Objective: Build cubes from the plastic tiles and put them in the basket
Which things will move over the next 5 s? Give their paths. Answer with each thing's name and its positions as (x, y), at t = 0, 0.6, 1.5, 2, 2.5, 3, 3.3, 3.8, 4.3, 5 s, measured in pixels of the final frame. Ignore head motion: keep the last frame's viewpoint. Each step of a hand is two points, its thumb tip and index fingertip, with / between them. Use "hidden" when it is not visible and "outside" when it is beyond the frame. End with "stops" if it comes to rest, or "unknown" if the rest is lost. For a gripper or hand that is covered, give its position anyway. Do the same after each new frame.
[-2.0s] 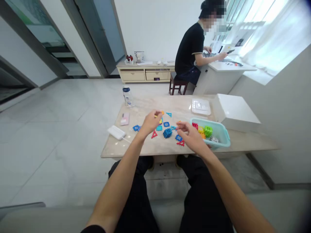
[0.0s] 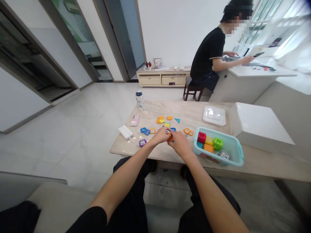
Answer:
orange square tile: (171, 138) (165, 149) stops
pair of orange square tiles: (160, 119) (160, 119) (160, 119) (160, 124) (161, 131) (160, 131) (157, 123) (159, 126) (166, 129) (164, 128)
right hand: (168, 140)/(169, 135) (166, 154)/(166, 148) (165, 126)/(167, 121) (159, 126)/(159, 122) (161, 134)/(160, 129) (160, 134)/(160, 130) (155, 126)/(155, 120) (157, 131)/(156, 122) (166, 135)/(166, 122) (162, 135)/(161, 123)

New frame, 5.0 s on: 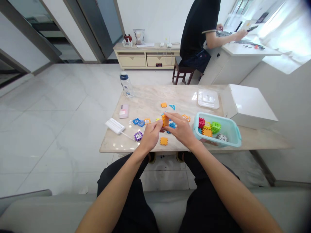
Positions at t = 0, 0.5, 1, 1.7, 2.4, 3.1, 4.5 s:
pair of orange square tiles: (165, 120) (161, 123) stops
left hand: (163, 120)/(166, 130) (162, 123)/(164, 129) (161, 122)/(163, 129) (155, 118)/(163, 129) stops
right hand: (163, 128)/(161, 115) (159, 129)/(157, 118) (160, 128)/(158, 117) (158, 131)/(157, 118) stops

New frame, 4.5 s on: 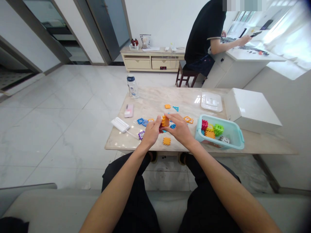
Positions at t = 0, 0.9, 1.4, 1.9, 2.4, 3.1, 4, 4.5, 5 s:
left hand: (161, 115)/(166, 128) (166, 123)/(162, 131) (163, 120)/(164, 126) (164, 122)/(164, 122) stops

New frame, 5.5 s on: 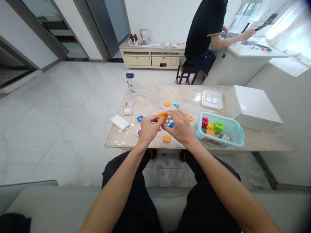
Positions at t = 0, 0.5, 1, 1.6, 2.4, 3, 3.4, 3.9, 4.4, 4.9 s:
pair of orange square tiles: (162, 116) (162, 117) (163, 117) (162, 117) (161, 117) (162, 117) (162, 117) (162, 118) (166, 121) (168, 138)
left hand: (164, 118)/(165, 121) (165, 118)/(165, 120) (166, 118)/(165, 121) (164, 118)/(164, 119) (164, 118)/(164, 120) (164, 118)/(164, 120) (164, 119)/(165, 120) (164, 120)/(164, 120) (158, 113)/(157, 112) (148, 110)/(152, 112)
right hand: (162, 123)/(163, 114) (162, 124)/(163, 113) (163, 123)/(163, 113) (162, 123)/(162, 114) (162, 123)/(162, 114) (162, 124)/(162, 114) (163, 123)/(163, 114) (164, 124)/(163, 115) (165, 126)/(166, 118) (168, 141)/(171, 136)

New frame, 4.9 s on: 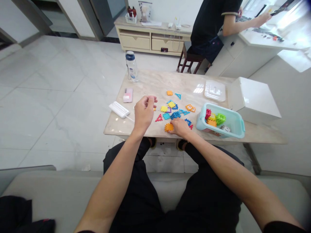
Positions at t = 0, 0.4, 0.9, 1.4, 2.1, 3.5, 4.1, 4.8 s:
orange tile with white center: (155, 108) (155, 108) (155, 108) (155, 108) (155, 108) (152, 106) (165, 124) (168, 125)
left hand: (153, 96)/(157, 99) (151, 95)/(158, 99) (153, 95)/(159, 100) (154, 95)/(160, 101) (153, 95)/(158, 101) (154, 110)/(154, 105) (166, 127)/(170, 122) (167, 129)/(170, 125)
right hand: (169, 131)/(172, 126) (168, 131)/(171, 127) (168, 131)/(172, 127) (168, 131)/(172, 127) (168, 132)/(174, 125) (198, 109)/(193, 110) (201, 105)/(198, 106) (203, 106)/(198, 107)

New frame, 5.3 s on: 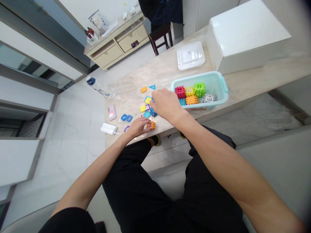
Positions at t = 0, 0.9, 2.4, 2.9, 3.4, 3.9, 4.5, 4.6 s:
orange square tile: (144, 89) (144, 89) (152, 113) (152, 105) (148, 112) (159, 111) (158, 123) (157, 123)
left hand: (151, 128)/(152, 125) (148, 116)/(148, 109) (146, 115)/(146, 107) (145, 112)/(140, 107) (142, 115)/(140, 109) (139, 113)/(135, 109) (130, 110)/(131, 107) (130, 110)/(131, 107)
right hand: (153, 100)/(155, 100) (159, 88)/(160, 91) (146, 121)/(138, 108) (144, 116)/(142, 110) (138, 122)/(129, 117) (148, 120)/(146, 113) (150, 130)/(150, 124) (149, 131)/(150, 125)

